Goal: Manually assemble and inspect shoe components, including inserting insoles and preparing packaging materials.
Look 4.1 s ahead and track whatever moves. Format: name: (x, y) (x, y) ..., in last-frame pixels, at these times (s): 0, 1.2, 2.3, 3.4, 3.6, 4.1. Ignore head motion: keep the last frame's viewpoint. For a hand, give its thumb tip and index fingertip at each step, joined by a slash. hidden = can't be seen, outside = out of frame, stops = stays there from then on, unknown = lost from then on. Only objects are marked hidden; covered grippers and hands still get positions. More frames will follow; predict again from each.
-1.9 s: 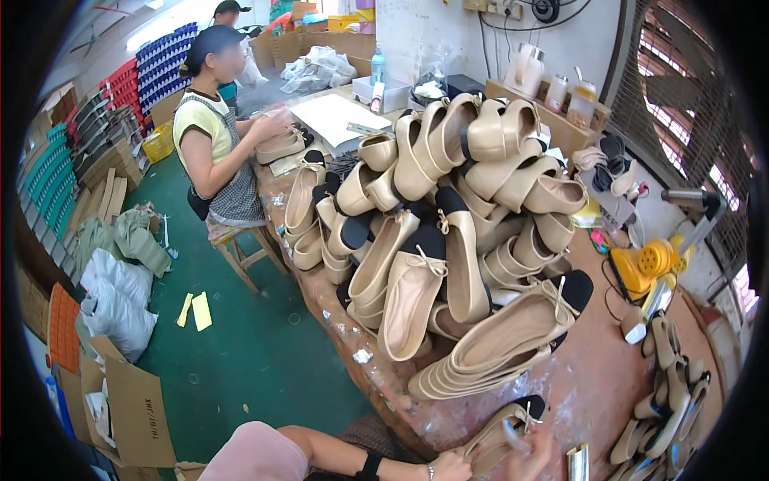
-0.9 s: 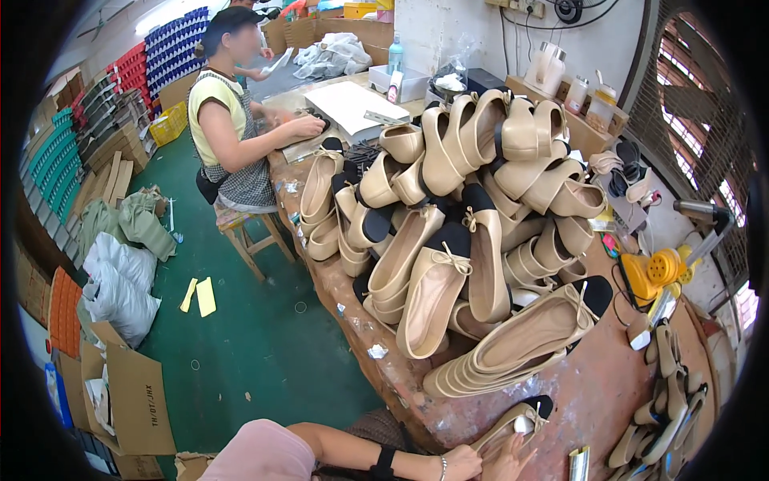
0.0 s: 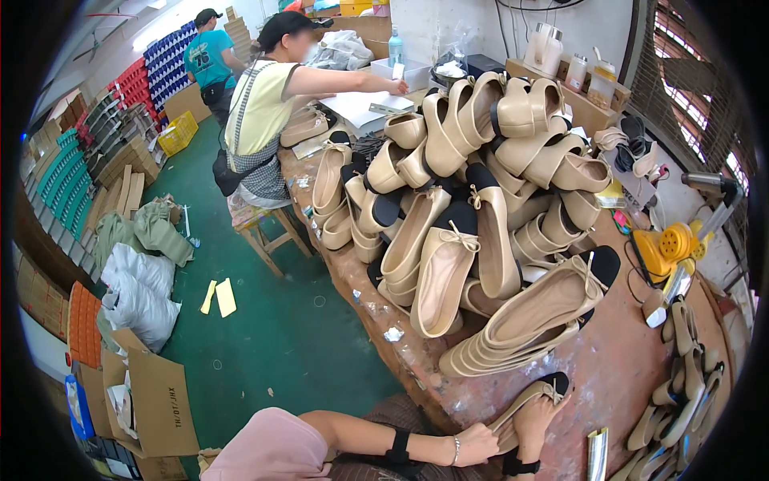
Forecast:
beige ballet flat with black toe: (525, 409) (538, 271) (531, 269) stops
silver sticker sheet with yellow backing: (597, 455) (596, 467) (551, 433) (524, 416) (537, 431) (548, 432)
left hand: (481, 456)/(478, 452) (495, 313)/(503, 283) (533, 432)/(555, 379) (494, 412)/(498, 396) (497, 420)/(499, 406) (510, 417)/(521, 374)
right hand: (529, 407)/(533, 402) (592, 469)/(602, 465) (529, 439)/(553, 419) (510, 421)/(522, 409) (509, 430)/(526, 415) (511, 438)/(536, 423)

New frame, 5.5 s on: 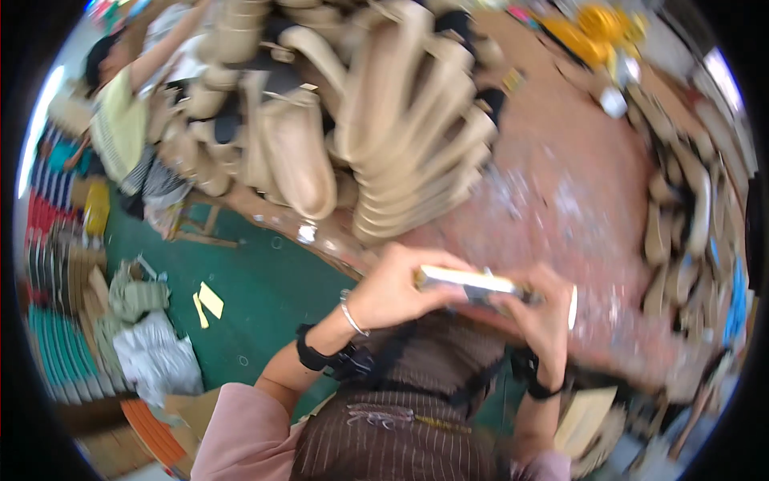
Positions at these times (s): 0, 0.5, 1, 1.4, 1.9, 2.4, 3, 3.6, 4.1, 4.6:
silver sticker sheet with yellow backing: (490, 289) (490, 282) (472, 297) (475, 297) (468, 299) (460, 302) (471, 329) (462, 316) (453, 318) (446, 319)
left hand: (462, 297)/(471, 274) (418, 272)/(422, 262) (480, 315)/(494, 273) (466, 321)/(468, 298) (474, 315)/(479, 301) (472, 322)/(469, 313) (415, 314)/(411, 308) (441, 320)/(440, 313) (470, 331)/(473, 324) (483, 327)/(487, 319)
right hand: (494, 301)/(506, 281) (555, 293)/(567, 262) (537, 308)/(542, 290) (544, 313)/(549, 303) (519, 313)/(526, 301) (498, 324)/(509, 319) (526, 349)/(547, 348) (517, 339)/(528, 334) (513, 338)/(524, 328) (524, 329)/(531, 323)

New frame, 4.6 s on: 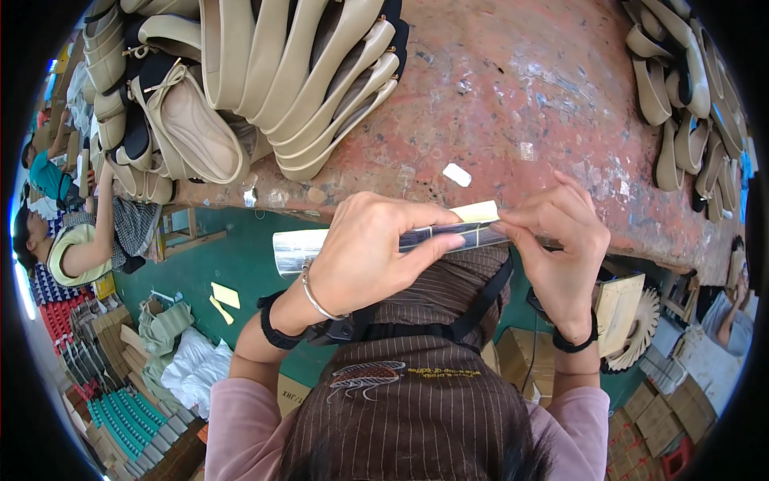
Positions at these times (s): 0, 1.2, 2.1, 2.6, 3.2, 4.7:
beige ballet flat with black toe: (226, 48) (226, 48) (226, 48) (226, 48) (226, 48) (198, 152)
silver sticker sheet with yellow backing: (394, 238) (361, 231) (381, 196) (414, 184) (483, 127) (293, 222)
left hand: (446, 235)/(449, 223) (446, 207)/(443, 195) (425, 198)/(418, 181) (448, 188)/(440, 172) (458, 137)/(462, 109) (160, 258)/(165, 223)
right hand: (505, 224)/(511, 214) (470, 198)/(468, 154) (458, 189)/(469, 144) (456, 180)/(468, 131) (520, 162)/(558, 121) unknown

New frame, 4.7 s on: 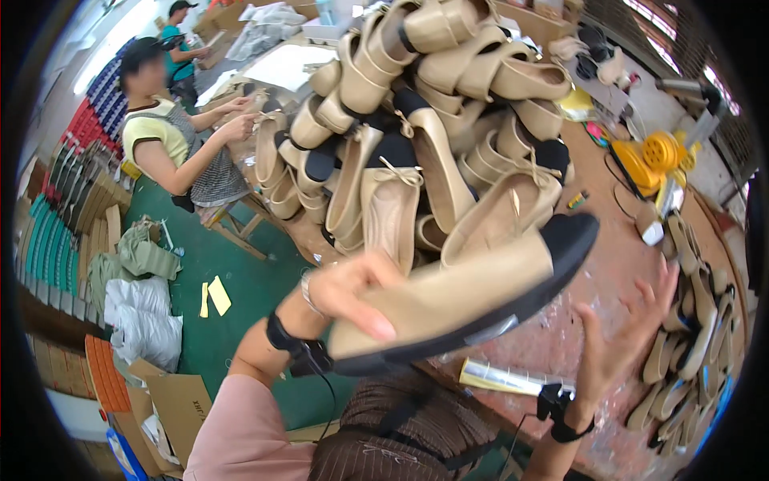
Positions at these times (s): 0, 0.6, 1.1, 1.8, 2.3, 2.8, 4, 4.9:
beige ballet flat with black toe: (505, 214) (505, 214) (494, 182) (444, 251) (296, 76) (342, 74) hidden hidden
beige ballet flat with black toe: (522, 237) (522, 237) (522, 237) (522, 237) (522, 237) (521, 232) (302, 83) (314, 85)
silver sticker sheet with yellow backing: (511, 380) (531, 358) (543, 360) (543, 360) (551, 358) (563, 336) (556, 345) (505, 375)
left hand: (375, 326)/(385, 302) (279, 85)/(270, 83) (478, 188)/(486, 184) (366, 287)/(372, 268) (302, 57)/(296, 60) (502, 252)/(497, 230) (284, 29)/(280, 21) (478, 394)/(522, 360)
right hand: (570, 306)/(660, 265) (593, 384)/(637, 365) (562, 340)/(633, 300) (530, 316)/(610, 265) (545, 372)/(570, 343) (569, 346)/(576, 342) (563, 377)/(573, 367) (536, 422)/(532, 404)

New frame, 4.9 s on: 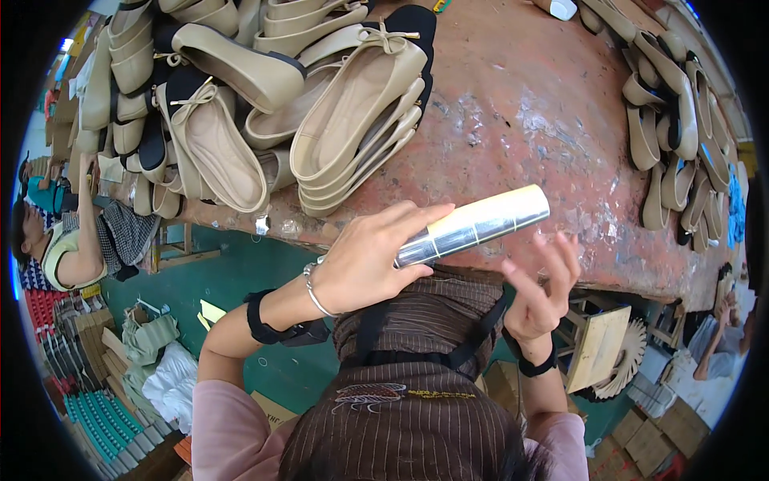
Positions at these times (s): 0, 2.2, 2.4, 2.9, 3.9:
silver sticker sheet with yellow backing: (445, 234) (484, 236) (481, 236) (490, 239) (478, 219)
left hand: (425, 274)/(452, 205) (444, 236)/(443, 227) (448, 236)/(448, 224) (459, 231)/(460, 220) (441, 220)/(444, 212)
right hand: (524, 273)/(502, 257) (492, 240)/(493, 236) (483, 231)/(518, 197) (481, 232)/(505, 183) (474, 227)/(490, 183)

